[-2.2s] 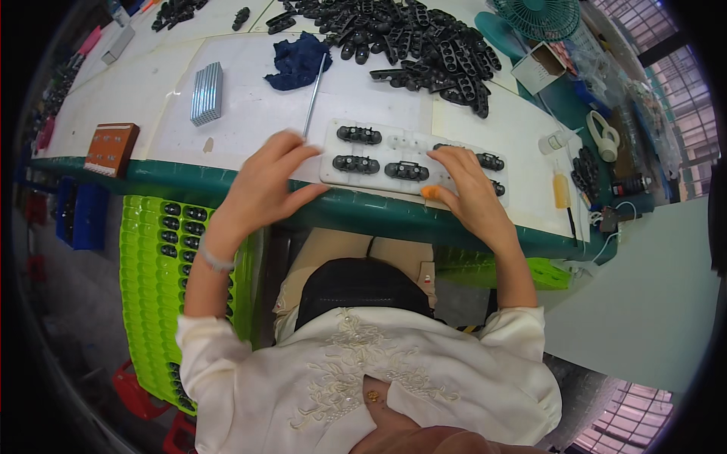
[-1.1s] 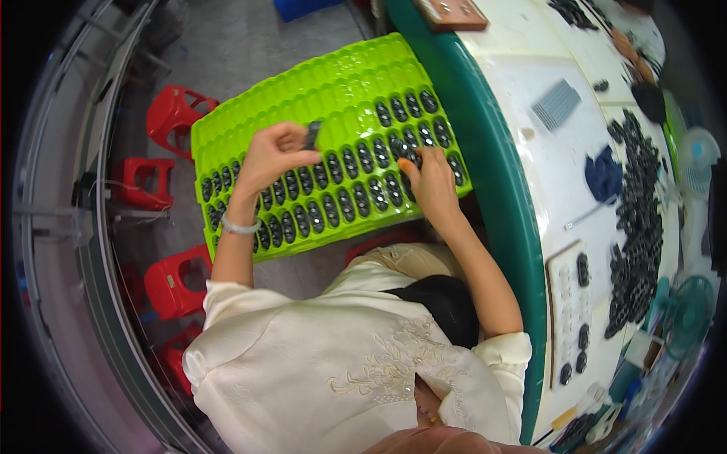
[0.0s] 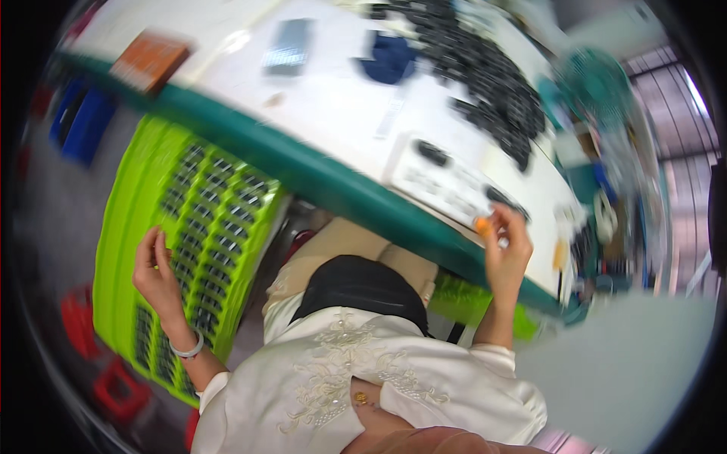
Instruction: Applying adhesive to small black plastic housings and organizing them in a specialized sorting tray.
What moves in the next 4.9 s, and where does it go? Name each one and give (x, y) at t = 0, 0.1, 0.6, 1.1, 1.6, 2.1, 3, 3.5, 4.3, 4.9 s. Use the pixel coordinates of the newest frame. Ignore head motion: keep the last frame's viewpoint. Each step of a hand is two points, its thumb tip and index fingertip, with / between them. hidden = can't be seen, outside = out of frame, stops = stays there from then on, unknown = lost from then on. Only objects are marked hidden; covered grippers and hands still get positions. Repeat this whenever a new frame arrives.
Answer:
black plastic housing: (431, 152) (431, 152) (437, 157) (278, 157) (155, 305) (149, 282) hidden hidden (144, 291) hidden
black plastic housing: (518, 240) (518, 240) (510, 243) (360, 236) (182, 205) hidden hidden hidden (180, 204) (180, 204)
black plastic housing: (496, 196) (496, 196) (496, 196) (496, 196) (496, 196) (496, 196) (500, 202) (524, 166) (152, 291) (152, 273)
black plastic housing: (519, 212) (519, 212) (519, 212) (519, 212) (519, 212) (519, 212) (528, 215) (559, 258) (174, 218) (177, 221)
left hand: (159, 237)/(154, 227) (250, 174)/(254, 166) (425, 166)/(436, 148) (281, 180)/(269, 159) (164, 311)/(156, 315) (159, 281)/(144, 291) (488, 206)/(490, 192) (509, 183)/(509, 159) (164, 299)/(152, 294) (164, 276)/(140, 280)
right hand: (479, 226)/(492, 209) (521, 233)/(541, 216) (517, 259)/(523, 242) (369, 251)/(370, 227) (180, 218)/(190, 201) (257, 264)/(269, 245) (532, 230)/(540, 216) (555, 275)/(563, 253) (171, 231)/(182, 215) (313, 239)/(329, 237)

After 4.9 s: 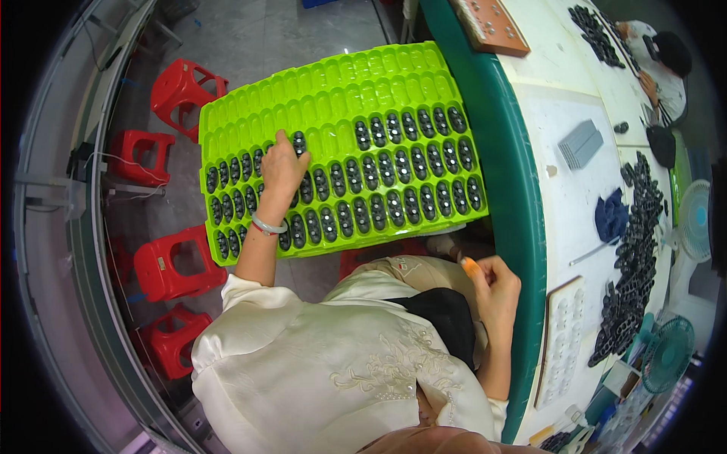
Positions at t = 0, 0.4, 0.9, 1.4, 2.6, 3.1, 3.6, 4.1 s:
thin silver magnet rod: (588, 253) (588, 253) (600, 234) hidden (591, 377) (591, 370) (610, 373) (607, 366)
left hand: (304, 156)/(280, 136) (290, 139)/(276, 118) (586, 243)/(587, 222) (604, 324)/(609, 324) (549, 325)/(590, 328) stops
right hand: (468, 267)/(478, 277) (501, 343)/(501, 347) (530, 374)/(535, 374) (586, 339)/(604, 331) (573, 349)/(562, 343) (564, 341)/(563, 339) (604, 349)/(591, 342) (595, 340)/(583, 335)

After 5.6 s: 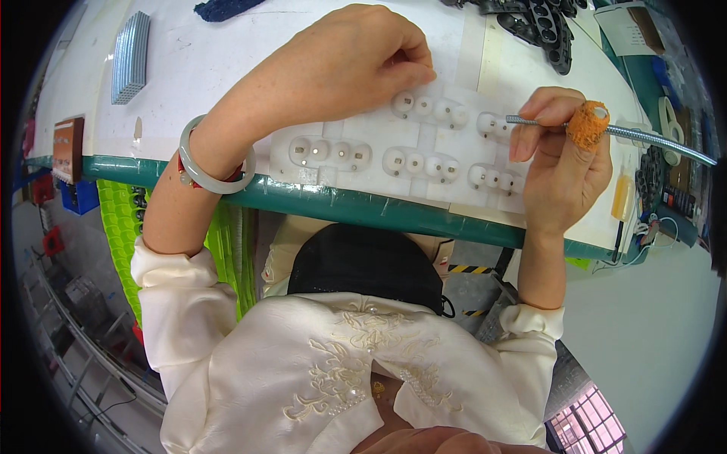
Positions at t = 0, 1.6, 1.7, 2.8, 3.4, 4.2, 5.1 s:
thin silver magnet rod: (616, 131) (615, 123) (618, 126) (634, 147) (645, 182) (645, 182) (642, 196)
right hand: (591, 123)/(543, 115) (573, 115)/(535, 118) (572, 115)/(536, 118) (578, 130)/(548, 134) (603, 149)/(569, 147) (611, 158)/(584, 156) (603, 178)/(573, 169)

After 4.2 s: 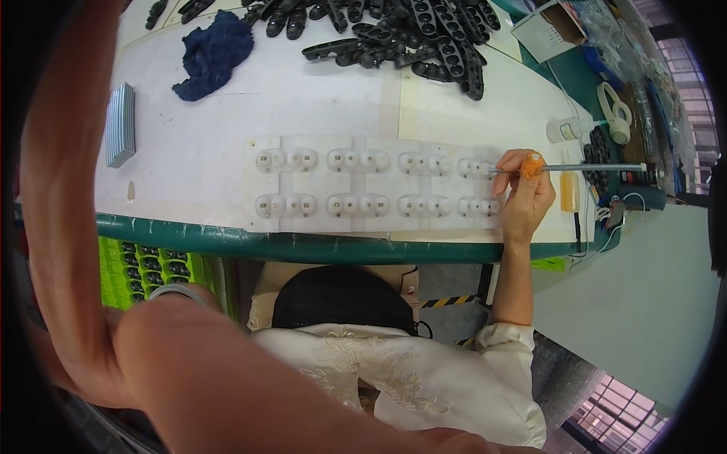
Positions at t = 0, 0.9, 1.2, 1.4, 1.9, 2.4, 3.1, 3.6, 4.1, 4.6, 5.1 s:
thin silver magnet rod: (570, 168) (567, 191) (568, 193) (567, 192) (580, 204) (549, 247) (270, 341) (174, 145) (204, 126) (209, 120) (209, 120)
left hand: (154, 357)/(239, 211) (71, 213)/(40, 239) (87, 235)/(209, 181) (94, 183)/(165, 132) (106, 123)/(176, 62) (347, 349)/(367, 304) (313, 353)/(318, 336) (178, 138)/(190, 116) (194, 129)/(211, 104) (145, 250)/(270, 301) outside
right hand: (536, 159)/(511, 166) (528, 178)/(501, 180) (526, 180)/(500, 181) (523, 178)/(498, 180) (556, 195)/(527, 189) (471, 269)/(471, 265) (341, 353)/(351, 321) (370, 315)/(367, 290) (388, 297)/(375, 289) stops

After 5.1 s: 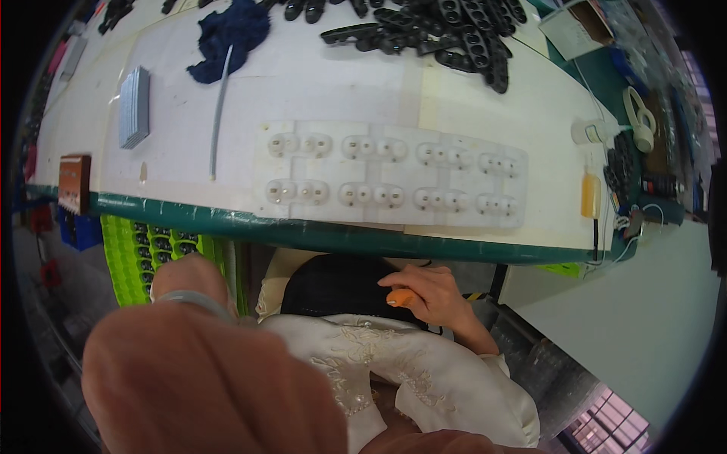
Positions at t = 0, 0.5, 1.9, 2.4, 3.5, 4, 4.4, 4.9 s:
black plastic housing: hidden hidden hidden hidden (320, 49) (284, 140) (289, 145) (271, 145)
black plastic housing: hidden hidden hidden hidden (414, 24) (394, 143) (378, 146) (378, 146)
black plastic housing: hidden hidden hidden hidden (352, 96) (352, 96) (352, 96) (367, 78)
black plastic housing: hidden hidden hidden hidden hidden (405, 59) (405, 59) (487, 7)
right hand: (398, 291)/(386, 282) (386, 291)/(383, 280) (564, 203)/(586, 188) (594, 147)/(618, 145) (409, 64)/(414, 28) (402, 163)/(394, 131) (409, 130)/(407, 92) (491, 10)/outside

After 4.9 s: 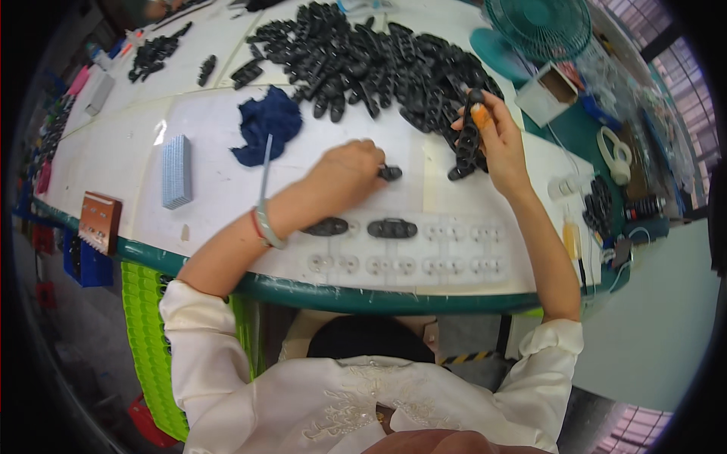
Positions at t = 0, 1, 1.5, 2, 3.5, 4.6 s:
black plastic housing: (386, 173) (492, 205) (418, 201) (439, 200) (338, 259) (322, 259)
black plastic housing: (475, 106) (517, 187) (445, 232) stops
black plastic housing: hidden hidden (511, 219) (488, 232) stops
black plastic housing: hidden hidden (463, 174) (463, 174) (388, 261) (379, 261)
black plastic housing: hidden hidden hidden hidden (452, 173) (482, 260)
left hand: (382, 186)/(372, 171) (489, 228)/(491, 208) (423, 217)/(422, 201) (454, 214)/(449, 192) (325, 271)/(323, 246) (426, 187)/(422, 172)
right hand: (478, 108)/(468, 96) (517, 186)/(524, 161) (517, 211)/(515, 202) (497, 243)/(494, 225) (407, 289)/(405, 274) (500, 258)/(493, 243)

